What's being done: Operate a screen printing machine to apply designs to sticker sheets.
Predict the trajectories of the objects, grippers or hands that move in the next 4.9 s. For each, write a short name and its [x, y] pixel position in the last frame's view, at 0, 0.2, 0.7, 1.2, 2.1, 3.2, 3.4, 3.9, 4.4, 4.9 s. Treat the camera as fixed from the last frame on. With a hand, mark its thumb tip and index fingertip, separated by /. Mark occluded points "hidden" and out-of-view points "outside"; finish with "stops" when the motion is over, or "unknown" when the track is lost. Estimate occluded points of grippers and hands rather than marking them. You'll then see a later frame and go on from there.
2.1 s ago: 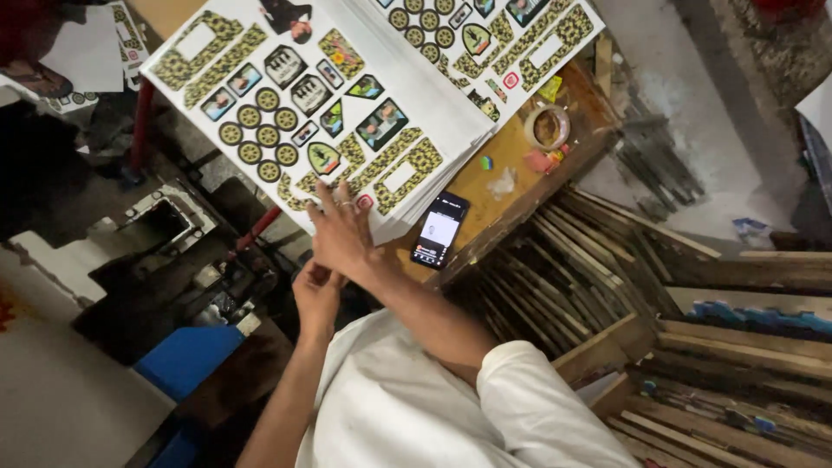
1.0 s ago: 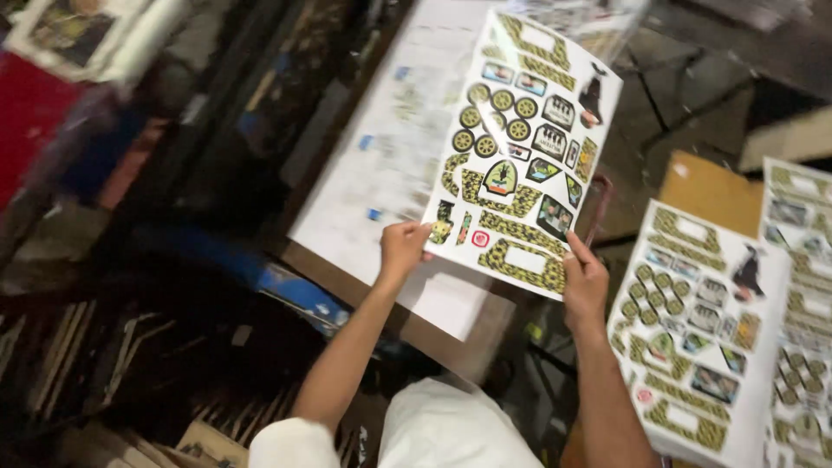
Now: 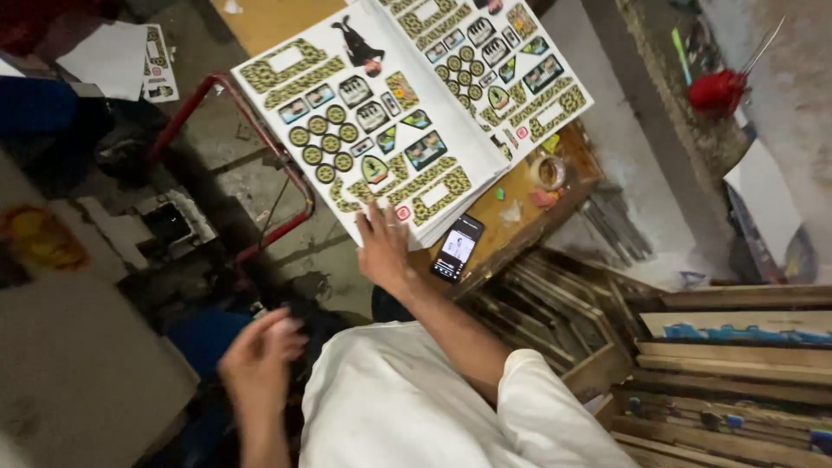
camouflage sticker sheet: [358, 130] [358, 130] [384, 132] [316, 150] [18, 269] hidden hidden hidden hidden hidden
camouflage sticker sheet: hidden hidden hidden [419, 139] [419, 139] [350, 155] [315, 165] [168, 190] [140, 252] hidden
left hand: [276, 328]/[279, 318] [368, 280]/[365, 270] [373, 235]/[377, 232] [281, 260]/[285, 252] [57, 415]/[49, 409] [376, 251]/[374, 241] [345, 250]/[338, 230] [130, 366]/[149, 360] [87, 394]/[93, 402] [285, 355]/[290, 350]
right hand: [358, 252]/[361, 213] [369, 255]/[368, 222] [480, 229]/[483, 223] [391, 199]/[377, 185] [274, 266]/[255, 246] [443, 236]/[454, 213] [433, 235]/[434, 219] [261, 278]/[249, 253] [185, 314]/[167, 295] [359, 279]/[359, 240]

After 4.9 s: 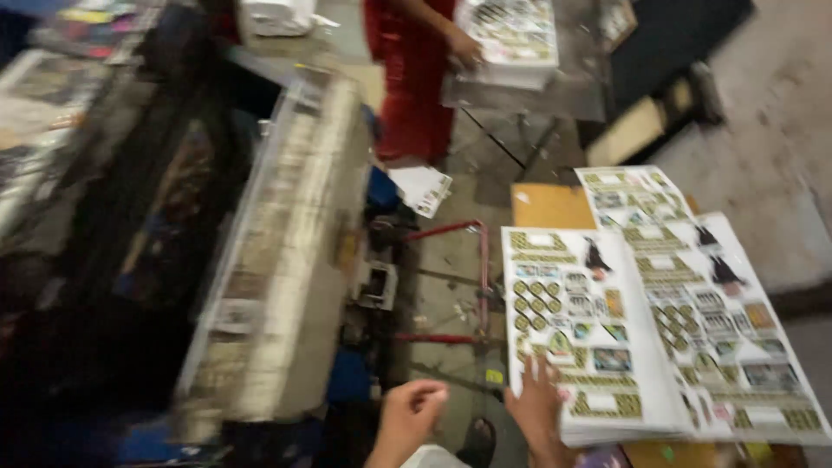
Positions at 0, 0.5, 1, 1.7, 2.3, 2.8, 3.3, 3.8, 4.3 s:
camouflage sticker sheet: [572, 328] [534, 307] [548, 289] [361, 232] [277, 242] [277, 242] [277, 242] [277, 242] hidden
camouflage sticker sheet: hidden hidden hidden [564, 314] [564, 314] [564, 314] [581, 293] [455, 263] [359, 237]
left hand: [439, 392]/[441, 392] [515, 405]/[515, 402] [555, 349]/[549, 320] [288, 289]/[286, 296] [315, 357]/[320, 358] [507, 419]/[512, 408] [556, 362]/[553, 349] [398, 340]/[404, 343] [286, 298]/[287, 305]
right hand: [508, 385]/[529, 352] [567, 443]/[575, 438] [630, 388]/[645, 381] [381, 290]/[392, 265] [501, 376]/[519, 355] [524, 392]/[536, 368] [634, 416]/[653, 402] [513, 342]/[511, 315] [386, 303]/[393, 279]

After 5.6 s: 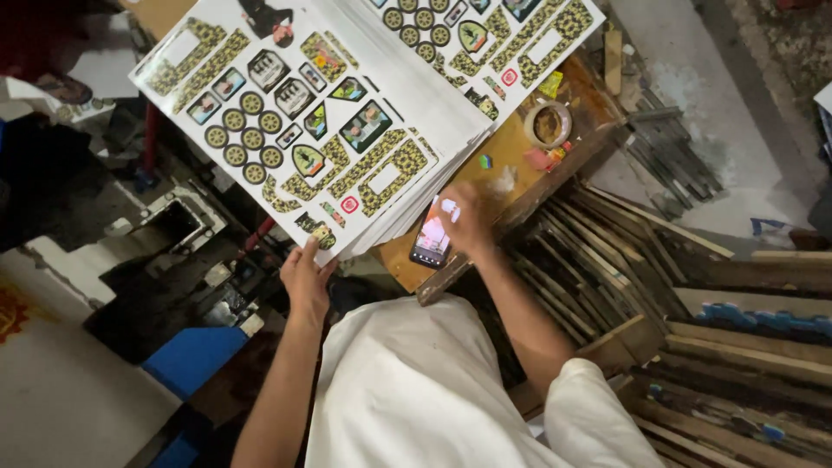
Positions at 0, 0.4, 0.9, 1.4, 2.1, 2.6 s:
camouflage sticker sheet: [289, 124] [228, 129] [8, 268] outside hidden hidden
camouflage sticker sheet: hidden [376, 105] [376, 105] [376, 105] [376, 105] [307, 115]
left hand: [314, 241]/[317, 244] [221, 237]/[224, 220] [67, 377]/[82, 368] [73, 399]/[72, 405] [337, 278]/[338, 269] [324, 224]/[329, 218]
right hand: [437, 207]/[442, 202] [364, 184]/[355, 173] [167, 277]/[154, 255] [171, 303]/[148, 289] [331, 245]/[319, 221] [439, 190]/[446, 182]

